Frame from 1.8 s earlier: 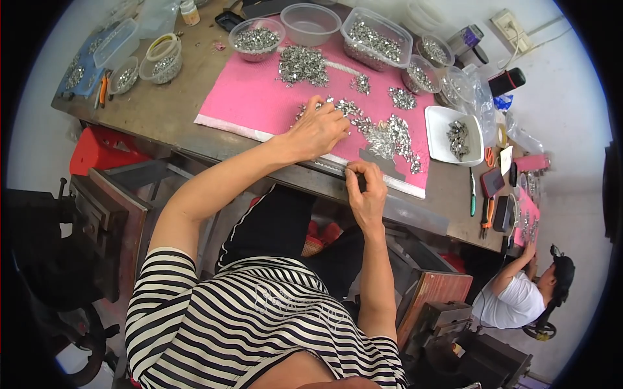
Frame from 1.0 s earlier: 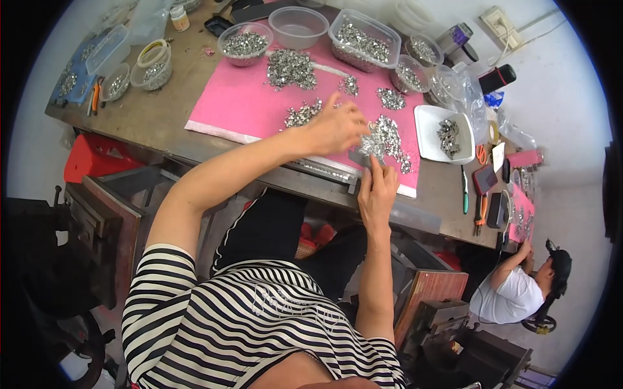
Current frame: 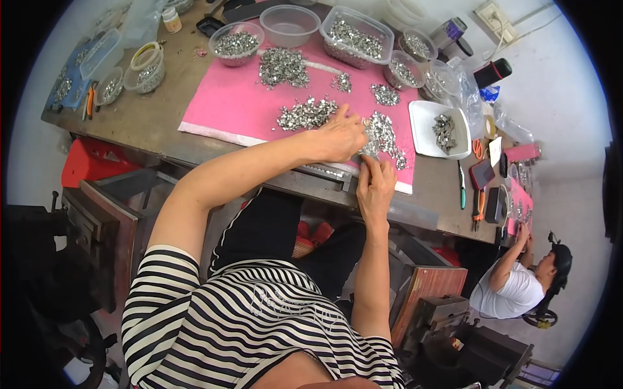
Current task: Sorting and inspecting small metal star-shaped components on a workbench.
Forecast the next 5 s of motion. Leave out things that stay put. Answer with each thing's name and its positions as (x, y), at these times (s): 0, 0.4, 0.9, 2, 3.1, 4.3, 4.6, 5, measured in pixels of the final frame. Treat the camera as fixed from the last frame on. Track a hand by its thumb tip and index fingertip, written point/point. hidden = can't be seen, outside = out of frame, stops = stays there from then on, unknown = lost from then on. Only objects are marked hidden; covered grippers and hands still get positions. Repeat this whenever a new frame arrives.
left hand: (351, 147)/(353, 142) (345, 146)/(345, 143) (330, 151)/(330, 146) (327, 172)/(327, 167) (323, 177)/(327, 168) (324, 177)/(327, 163) (323, 177)/(326, 162) (317, 160)/(316, 154)
right hand: (364, 165)/(364, 156) (366, 162)/(365, 153) (361, 161)/(365, 157) (362, 162)/(364, 161) (353, 169)/(354, 164) (337, 173)/(339, 171) (336, 174)/(337, 168) (321, 129)/(326, 127)

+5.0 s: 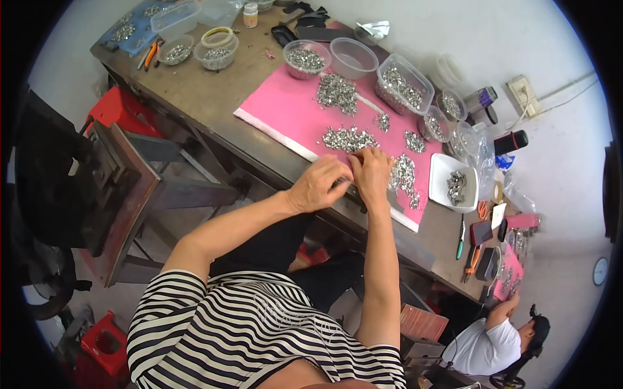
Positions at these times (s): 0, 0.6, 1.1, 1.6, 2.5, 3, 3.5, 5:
dark metal hinged jig bar: (352, 192) (352, 192) (352, 192) (352, 192) (329, 180) (330, 180) (335, 183) (336, 184)
left hand: (346, 180)/(347, 174) (343, 148)/(343, 145) (332, 141)/(334, 136) (313, 150)/(312, 146) (312, 150)/(312, 146) (312, 149)/(312, 146) (332, 175)/(331, 171) (329, 187)/(333, 172)
right hand: (353, 155)/(358, 155) (357, 163)/(362, 165) (367, 186)/(371, 187) (367, 180)/(370, 179) (340, 183)/(343, 182) (341, 185)/(343, 181) stops

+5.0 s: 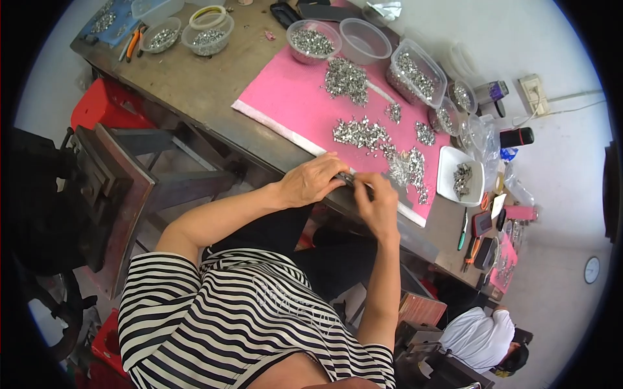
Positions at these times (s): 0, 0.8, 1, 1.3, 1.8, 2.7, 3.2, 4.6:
dark metal hinged jig bar: (347, 179) (349, 180) (349, 180) (349, 180) (345, 177) (360, 186) stops
left hand: (341, 183)/(346, 169) (357, 145)/(358, 140) (359, 145)/(359, 140) (357, 146)/(357, 142) (340, 147)/(341, 146) (343, 156)/(344, 154) (350, 182)/(351, 178) (361, 150)/(360, 144)
right hand: (358, 181)/(360, 176) (369, 168)/(372, 167) (372, 171)/(376, 171) (373, 170)/(376, 168) (361, 183)/(363, 180) (369, 146)/(373, 146) (373, 158)/(375, 157) (370, 169)/(370, 166)

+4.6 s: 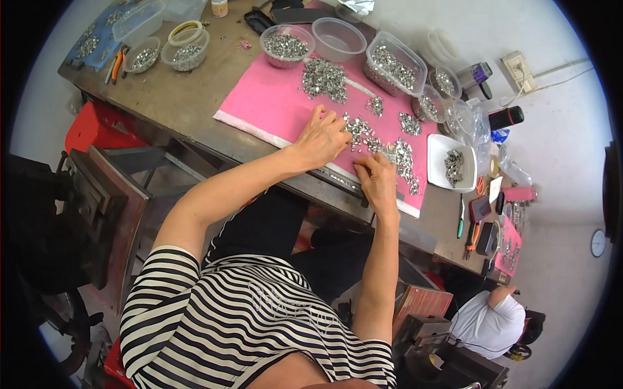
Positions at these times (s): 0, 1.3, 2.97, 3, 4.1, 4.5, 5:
dark metal hinged jig bar: (339, 181) (340, 182) (352, 185) (352, 186) (343, 184) (348, 187) (339, 180)
left hand: (345, 147)/(343, 142) (343, 162)/(343, 158) (335, 186)/(342, 173) (334, 186)/(342, 173) (335, 185)/(343, 171) (335, 186)/(343, 171) (312, 174)/(314, 156)
right hand: (356, 165)/(356, 162) (358, 185)/(359, 181) (362, 165)/(366, 165) (363, 165)/(366, 164) (357, 187)/(359, 183) (369, 191)/(372, 185) (359, 205)/(372, 185)

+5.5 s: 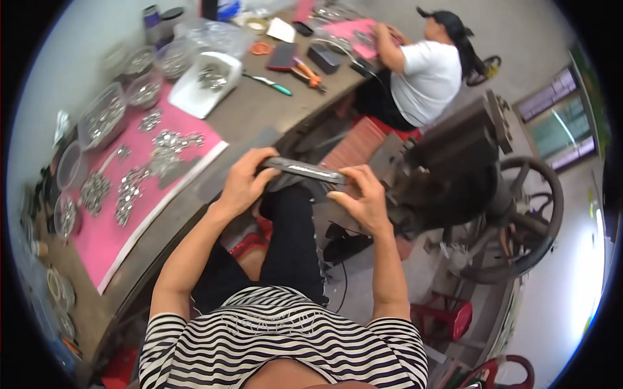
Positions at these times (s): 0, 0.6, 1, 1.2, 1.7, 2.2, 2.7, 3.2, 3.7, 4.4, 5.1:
dark metal hinged jig bar: (304, 170) (386, 177) (389, 176) (392, 176) (398, 173) (397, 173) (394, 170) (393, 171) (390, 173) (194, 203) (202, 195)
black press handwheel: (506, 220) (506, 220) (506, 220) (509, 220) (506, 224) (506, 221) (507, 220) (509, 224) (508, 217) (495, 226) (453, 249)
left hand: (275, 172)/(275, 157) (390, 158)/(397, 152) (388, 188)/(389, 164) (386, 209)/(388, 167) (392, 206)/(399, 168) (393, 203)/(399, 165) (392, 200)/(399, 164) (394, 172)/(410, 153) (384, 179)/(389, 168) (183, 222)/(173, 212) (176, 221)/(165, 209)
right hand: (331, 196)/(341, 173) (365, 195)/(389, 196) (495, 294)/(505, 304) (480, 272)/(483, 277) (554, 232)/(550, 238) (517, 264)/(520, 269) (509, 267)/(517, 274) (558, 224)/(571, 221) (558, 217)/(565, 212) (217, 189)/(203, 183) (202, 199)/(195, 171)

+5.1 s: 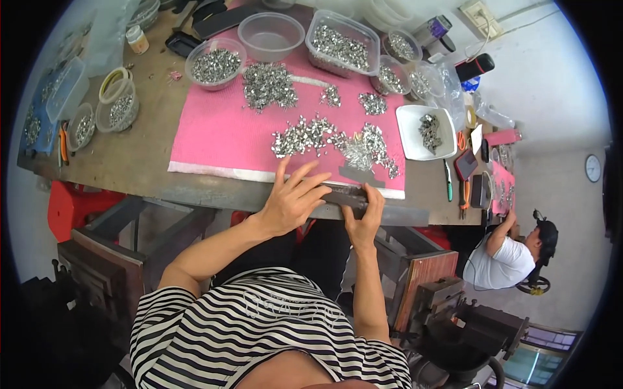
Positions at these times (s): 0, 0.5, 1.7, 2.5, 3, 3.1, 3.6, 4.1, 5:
dark metal hinged jig bar: (341, 195) (312, 184) (330, 191) stops
left hand: (317, 202)/(324, 187) (247, 190)/(256, 184) (368, 186)/(375, 165) (366, 166)/(367, 162) (366, 165)/(365, 161) (366, 166)/(365, 163) (339, 179)/(337, 176) (330, 189)/(330, 184) (339, 188)/(335, 176)
right hand: (342, 202)/(365, 184) (340, 197)/(358, 183) (376, 188)/(377, 169) (380, 176)/(383, 174) (379, 175)/(383, 175) (378, 175)/(382, 175) (354, 186)/(359, 185) (351, 187)/(353, 185) (382, 171)/(384, 172)

